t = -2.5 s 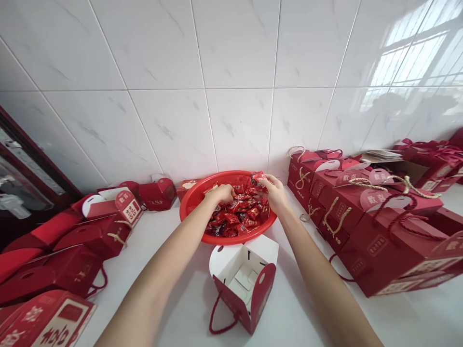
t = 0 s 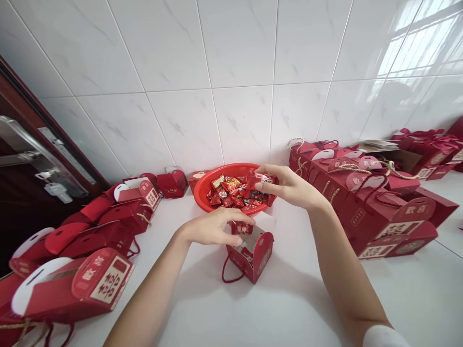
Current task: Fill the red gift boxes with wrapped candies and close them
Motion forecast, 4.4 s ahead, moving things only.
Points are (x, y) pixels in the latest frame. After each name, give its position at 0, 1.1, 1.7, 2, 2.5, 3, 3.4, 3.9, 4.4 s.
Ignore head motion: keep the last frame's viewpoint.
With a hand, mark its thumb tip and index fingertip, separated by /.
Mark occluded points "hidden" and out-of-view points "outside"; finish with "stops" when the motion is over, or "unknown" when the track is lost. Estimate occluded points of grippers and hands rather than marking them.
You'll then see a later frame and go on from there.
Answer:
dark red gift box with gold lettering: (251, 254) (245, 254) (249, 260) (250, 260) (250, 261) (250, 264) (246, 263) (253, 259) (462, 306)
handful of red wrapped candies: (260, 185) (244, 255) (244, 255) hidden hidden hidden hidden hidden hidden
left hand: (242, 240)/(256, 225) (225, 263)/(231, 232) (233, 264)/(234, 246) (235, 253)/(239, 240) (241, 257)/(234, 259) (252, 263)/(245, 259) (248, 252)/(242, 258) (243, 214)/(244, 211) (240, 211)/(239, 209)
right hand: (253, 184)/(255, 187) (255, 233)/(261, 220) unknown

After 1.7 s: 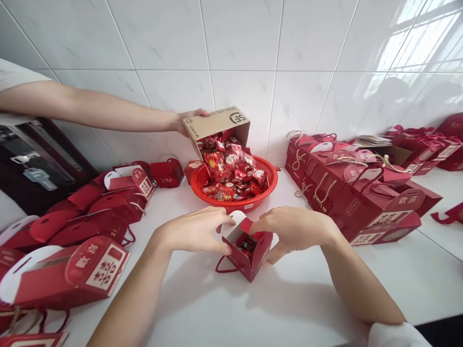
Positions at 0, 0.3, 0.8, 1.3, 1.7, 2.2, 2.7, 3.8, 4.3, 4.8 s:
dark red gift box with gold lettering: (247, 248) (248, 248) (249, 248) (248, 251) (244, 250) (251, 247) (437, 284) (424, 254) stops
red gift box with cream double-happiness label: (130, 180) (130, 180) (130, 180) (130, 180) (130, 180) (130, 180) (130, 180) (130, 180) (123, 178) (146, 167)
left hand: (232, 251)/(232, 235) (234, 241)/(238, 229) (241, 244)/(233, 246) (251, 250)/(244, 247) (248, 240)/(241, 246) (243, 203)/(243, 200) (239, 201)/(237, 199) (237, 200)/(236, 198) (168, 160)/(168, 164) (144, 148)/(144, 148)

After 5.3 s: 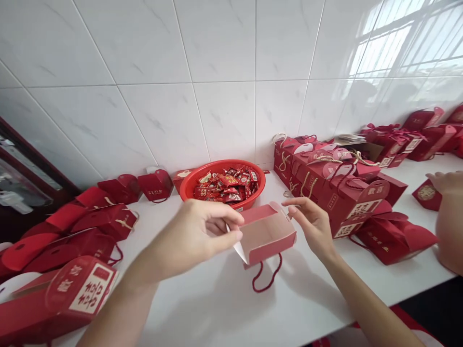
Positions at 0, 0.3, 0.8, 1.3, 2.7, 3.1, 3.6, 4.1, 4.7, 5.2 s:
red gift box with cream double-happiness label: (264, 234) (252, 244) (250, 243) (244, 247) (234, 240) stops
handful of red wrapped candies: hidden hidden hidden hidden (233, 177) (235, 178) (228, 178) (243, 176) (235, 176) (231, 176)
left hand: (242, 232)/(241, 231) (243, 240)/(244, 261) (232, 256)/(236, 245) (229, 266)/(223, 261) (229, 188)/(223, 193) (227, 177)/(224, 180) (229, 182)/(229, 179) (230, 201)/(239, 193) (228, 175)/(225, 183) (228, 175)/(227, 179)
right hand: (289, 208)/(285, 207) (260, 239)/(255, 242) (263, 257)/(257, 231) (264, 264)/(246, 226) (237, 177)/(235, 170) (239, 180)/(233, 172) (226, 181)/(228, 180) (243, 168)/(249, 171) (237, 172)/(241, 171) (228, 184)/(233, 177)

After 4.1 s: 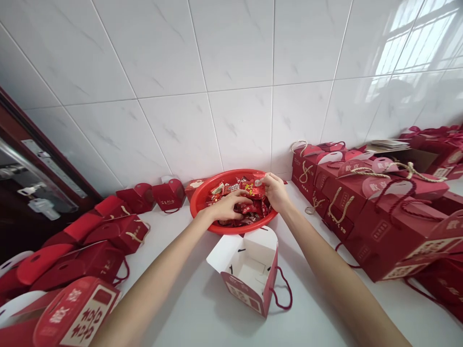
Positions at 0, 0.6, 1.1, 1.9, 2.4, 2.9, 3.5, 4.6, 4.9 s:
handful of red wrapped candies: (259, 188) (249, 188) (245, 187) (252, 183) (251, 183) (247, 187) (253, 184) (251, 185) (249, 185)
left hand: (243, 215)/(253, 206) (242, 186)/(238, 195) (242, 187)/(240, 191) (243, 209)/(249, 205) (237, 191)/(242, 187) (238, 185)/(238, 179) (234, 209)/(240, 203) (221, 187)/(223, 183) (224, 191)/(230, 192)
right hand: (259, 179)/(266, 182) (252, 184)/(256, 181) (242, 197)/(247, 189) (253, 181)/(255, 177) (254, 180)/(257, 171) (249, 188)/(246, 183) (252, 178)/(257, 181) stops

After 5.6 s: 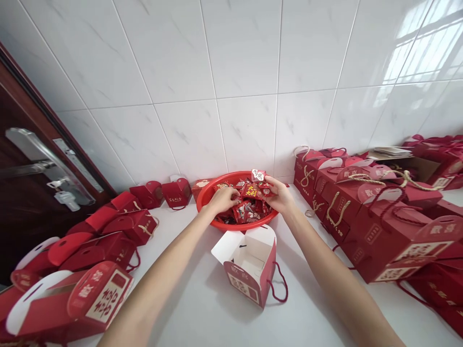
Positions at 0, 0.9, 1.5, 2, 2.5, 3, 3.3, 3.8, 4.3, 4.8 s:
red gift box with cream double-happiness label: (249, 266) (249, 266) (245, 273) (243, 273) (251, 284) (249, 287) stops
handful of red wrapped candies: (259, 184) (231, 233) (238, 265) (245, 289) (245, 289) (245, 289) hidden hidden hidden hidden
left hand: (237, 201)/(240, 198) (236, 261)/(243, 244) (227, 282)/(232, 249) (227, 282)/(234, 242) (241, 298)/(250, 262) unknown
right hand: (263, 177)/(264, 178) (238, 222)/(237, 221) (242, 254)/(248, 261) (256, 252)/(262, 248) (259, 273)/(271, 262) (259, 282)/(243, 236) (247, 280)/(253, 243) (240, 275)/(250, 245) (258, 271)/(261, 271) (279, 289)/(280, 288)

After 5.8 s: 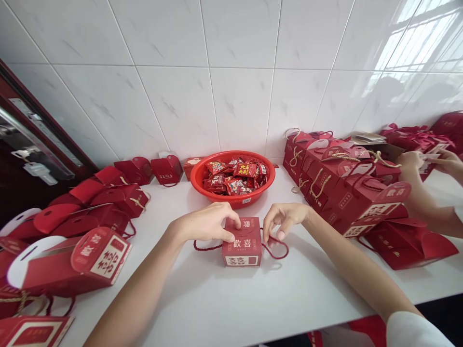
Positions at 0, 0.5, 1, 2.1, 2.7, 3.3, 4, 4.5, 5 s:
red gift box with cream double-happiness label: (242, 243) (242, 246) (242, 246) (265, 240) (346, 254) (385, 247) (386, 248) (388, 247) (391, 250)
left hand: (234, 241)/(238, 233) (231, 239)/(241, 232) (230, 239)/(244, 232) (268, 250)/(274, 192) (263, 248)/(278, 207) (260, 235)/(270, 219) (262, 239)/(270, 224) (261, 243)/(271, 229) (253, 227)/(262, 216)
right hand: (282, 245)/(265, 243) (274, 223)/(260, 217) (264, 243)/(263, 241) (254, 225)/(264, 222) (376, 224)/(377, 228) (401, 230)/(406, 233) (366, 255)/(432, 247) (371, 259)/(436, 250) (366, 261)/(438, 253)

